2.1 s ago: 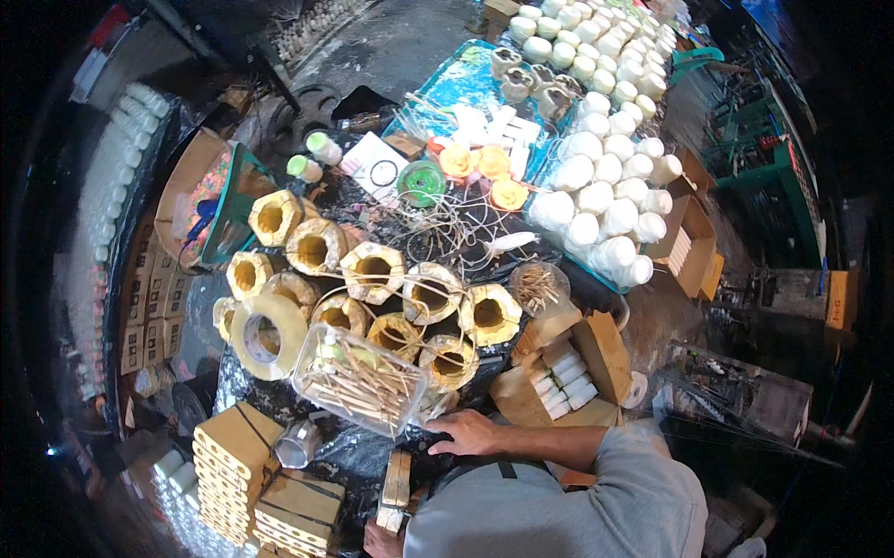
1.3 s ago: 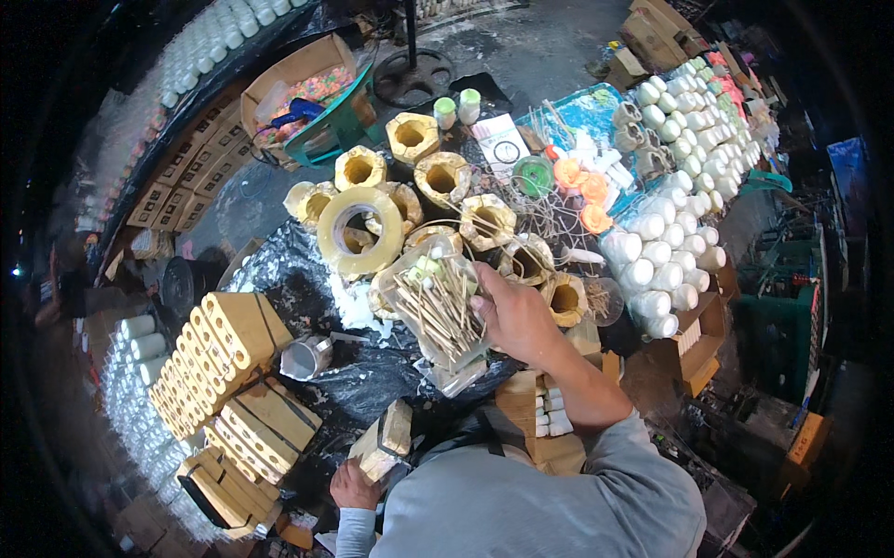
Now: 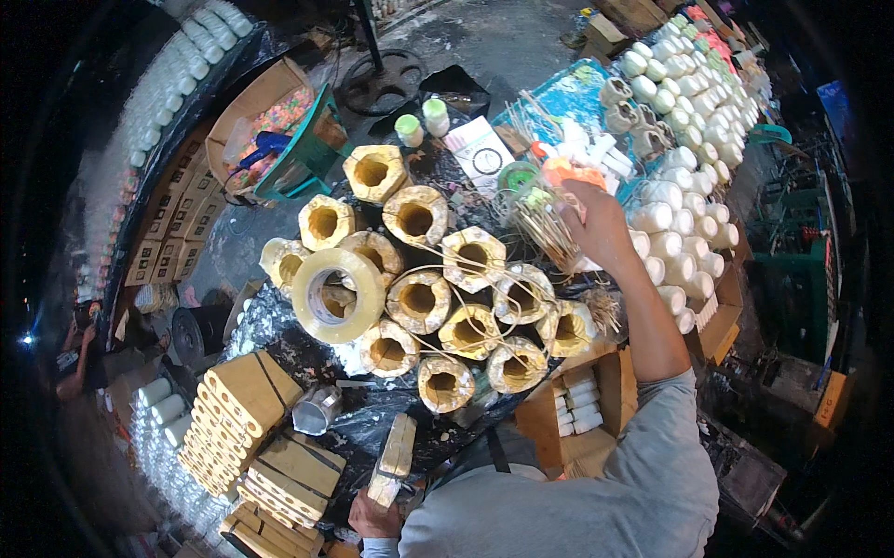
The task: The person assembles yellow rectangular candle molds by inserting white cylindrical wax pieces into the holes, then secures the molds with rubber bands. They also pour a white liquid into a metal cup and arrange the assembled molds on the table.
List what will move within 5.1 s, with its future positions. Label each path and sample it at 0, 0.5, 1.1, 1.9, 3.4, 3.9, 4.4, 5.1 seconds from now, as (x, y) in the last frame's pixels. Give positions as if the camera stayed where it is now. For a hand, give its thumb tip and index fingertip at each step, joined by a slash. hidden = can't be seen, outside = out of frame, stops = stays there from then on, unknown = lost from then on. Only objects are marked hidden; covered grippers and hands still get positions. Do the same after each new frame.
clear plastic tub of wooden sticks: (548, 226) (530, 213) (530, 213) hidden hidden hidden hidden hidden
yellow hexagonal candle mold: (415, 216) (415, 217) (461, 183) (446, 208) hidden hidden hidden hidden
yellow rectangular candle mold: (393, 460) (398, 452) (407, 455) (405, 454) (385, 466) (377, 453) (412, 450) (416, 452)
left hand: (391, 498)/(369, 490) (401, 493)/(372, 478) (391, 494)/(379, 480) (407, 489)/(390, 473) (400, 437)/(389, 425) (402, 423)/(399, 414) (436, 429)/(419, 412) (450, 475)/(424, 464)
right hand: (563, 207)/(566, 188) (432, 215)/(440, 190) (489, 176)/(482, 157) (470, 198)/(454, 176) (480, 286)/(487, 246) (563, 449)/(562, 442) (563, 480)/(563, 473) (580, 481)/(583, 472)

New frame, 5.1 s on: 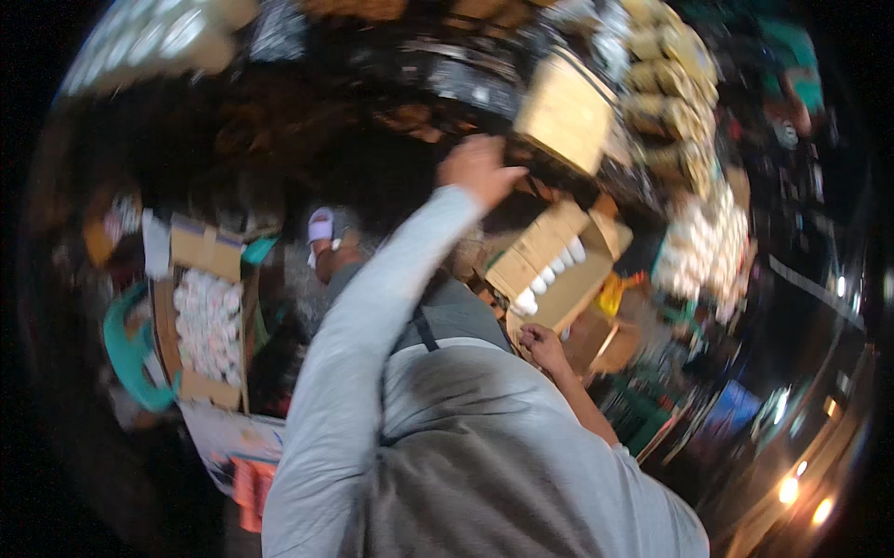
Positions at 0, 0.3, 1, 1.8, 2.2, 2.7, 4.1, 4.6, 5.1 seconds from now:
black rubber band: hidden hidden hidden hidden hidden (404, 269) (523, 264) (508, 204) (560, 202)
left hand: (520, 170)/(492, 140) (308, 271)/(290, 256) (276, 245)/(269, 224) (334, 259)/(342, 217) (344, 254)/(351, 214) (404, 276)/(402, 265) (516, 264)/(505, 261) (499, 209)/(499, 199) (515, 140)/(499, 128)
right hand: (520, 335)/(521, 331) (459, 370)/(456, 368) (376, 385)/(371, 387) (373, 293)/(372, 296) (393, 264)/(395, 264) (402, 277)/(410, 272) (541, 281)/(540, 287) (523, 208)/(522, 203) (577, 183)/(572, 184)

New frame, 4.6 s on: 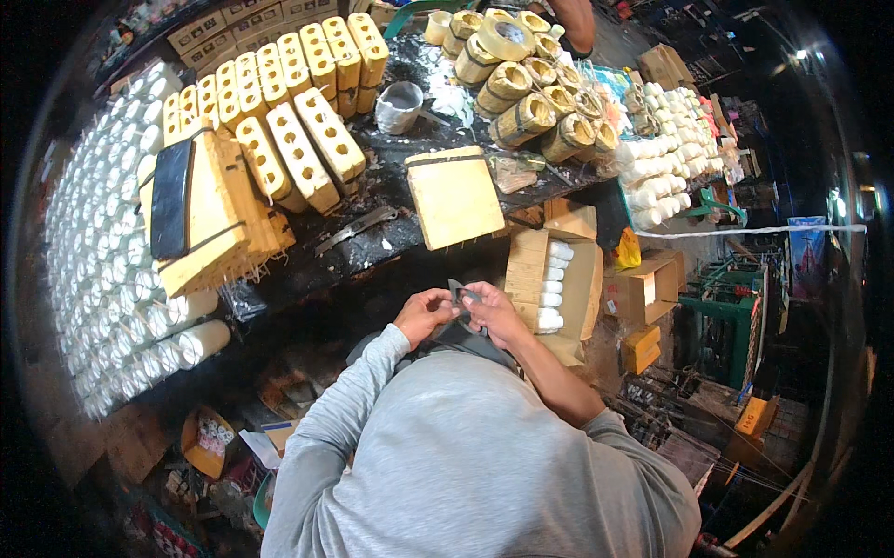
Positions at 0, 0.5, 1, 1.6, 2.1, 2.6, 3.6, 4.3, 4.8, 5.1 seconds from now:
yellow rectangular candle mold: (454, 197) (454, 197) (454, 197) (453, 197) (463, 188) (460, 171) (459, 185) (474, 192) (473, 186) (470, 186)
black rubber band: (458, 300) (505, 251) hidden hidden hidden (511, 230) (478, 205) (476, 207) stops
left hand: (454, 310)/(451, 300) (436, 245)/(422, 239) (415, 264)/(400, 260) (420, 265)/(406, 247) (457, 199)/(473, 180) (446, 191)/(450, 159) (445, 206)/(439, 185) (458, 218)/(456, 192) (458, 215)/(454, 187) (456, 212)/(451, 186)
right hand: (468, 297)/(468, 290) (507, 227)/(507, 225) (497, 215)/(509, 209) (473, 226)/(472, 224) (483, 219)/(495, 206) (518, 211)/(513, 207) (480, 204)/(495, 196) (484, 203)/(490, 201) (482, 208)/(488, 202) (479, 212)/(485, 207)

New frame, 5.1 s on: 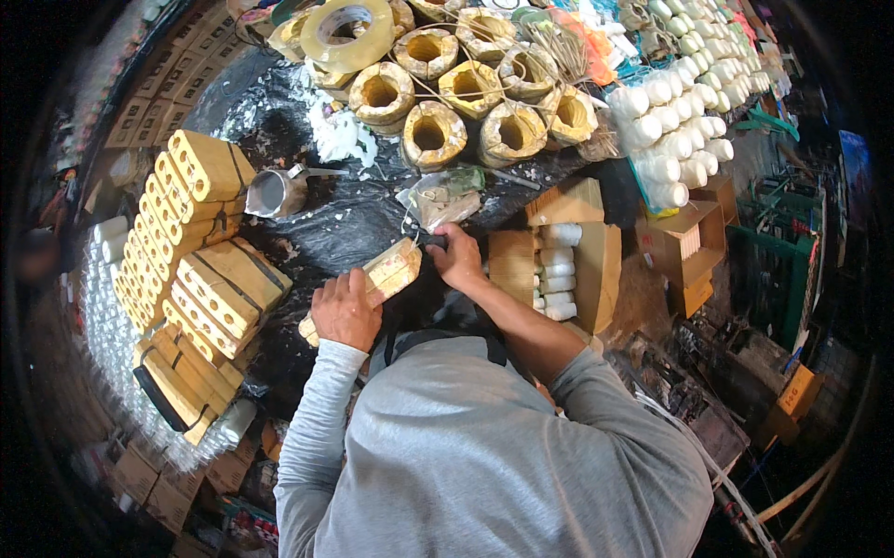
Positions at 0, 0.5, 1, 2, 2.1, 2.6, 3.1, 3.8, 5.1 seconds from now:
yellow rectangular candle mold: (365, 289) (371, 292) (379, 286) (381, 284) (379, 280) (378, 270) (371, 283) (369, 280) (399, 281)
black rubber band: (432, 240) (429, 241) (441, 250) (411, 267) (408, 261) (408, 261) (409, 260) hidden (445, 315)
left hand: (374, 298)/(357, 275) (396, 290)/(372, 279) (394, 279)/(381, 268) (394, 268)/(384, 262) (396, 266)/(382, 260) (385, 286)/(374, 259) (353, 315)/(328, 282) (360, 306)/(330, 281) (321, 291)/(311, 266)
right hand: (428, 249)/(437, 236) (430, 233)/(429, 244) (434, 243)/(439, 261) (415, 279)/(414, 277) (456, 299)/(452, 287) (459, 324)/(464, 306) (428, 273)/(406, 240) (415, 273)/(394, 254) (453, 265)/(439, 237)

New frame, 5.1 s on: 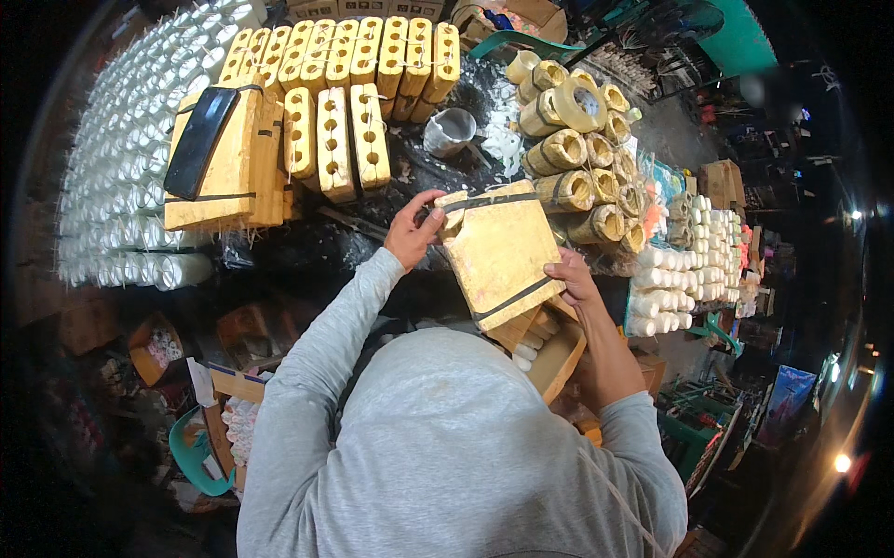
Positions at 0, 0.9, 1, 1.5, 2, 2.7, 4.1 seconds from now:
yellow rectangular candle mold: (500, 254) (469, 257) (467, 256) (456, 252) (461, 252) (481, 244) (482, 241)
black rubber band: (513, 299) (481, 297) (476, 297) (461, 295) (466, 301) (486, 298) hidden
left hand: (444, 215)/(443, 195) (448, 256)/(417, 210) (451, 248)/(420, 206) (436, 239)/(416, 196) (430, 238)/(413, 195) (452, 238)/(434, 190) (466, 258)/(446, 211)
right hand: (544, 267)/(533, 248) (508, 268)/(497, 257) (503, 267)/(493, 255) (503, 212)/(497, 197) (512, 220)/(509, 213) (552, 197)/(525, 191) (511, 258)/(527, 220)

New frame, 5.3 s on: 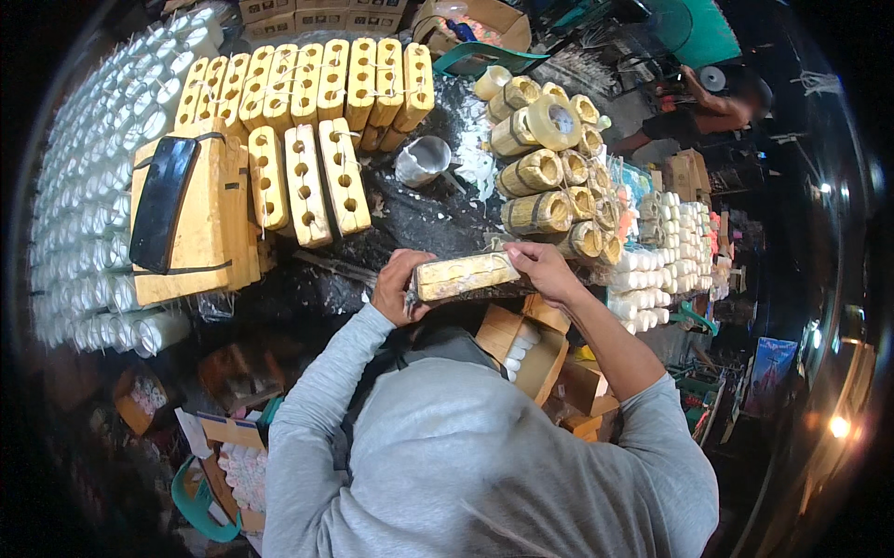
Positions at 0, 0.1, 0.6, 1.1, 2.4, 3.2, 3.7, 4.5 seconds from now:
yellow rectangular candle mold: (467, 276) (462, 273) (446, 275) (448, 277) (439, 275) (442, 277) (461, 274) (450, 272)
left hand: (441, 296)/(430, 258) (437, 295)/(426, 257) (422, 302)/(408, 262) (419, 289)/(408, 264) (395, 294)/(396, 304) (393, 301)/(397, 307) (432, 301)/(409, 259) (444, 302)/(449, 265)
right hand: (509, 252)/(500, 254) (502, 253)/(499, 253) (489, 259)/(488, 258) (494, 264)/(493, 266) (410, 309)/(411, 263) (412, 306)/(414, 264) (506, 229)/(501, 223) (491, 275)/(487, 270)

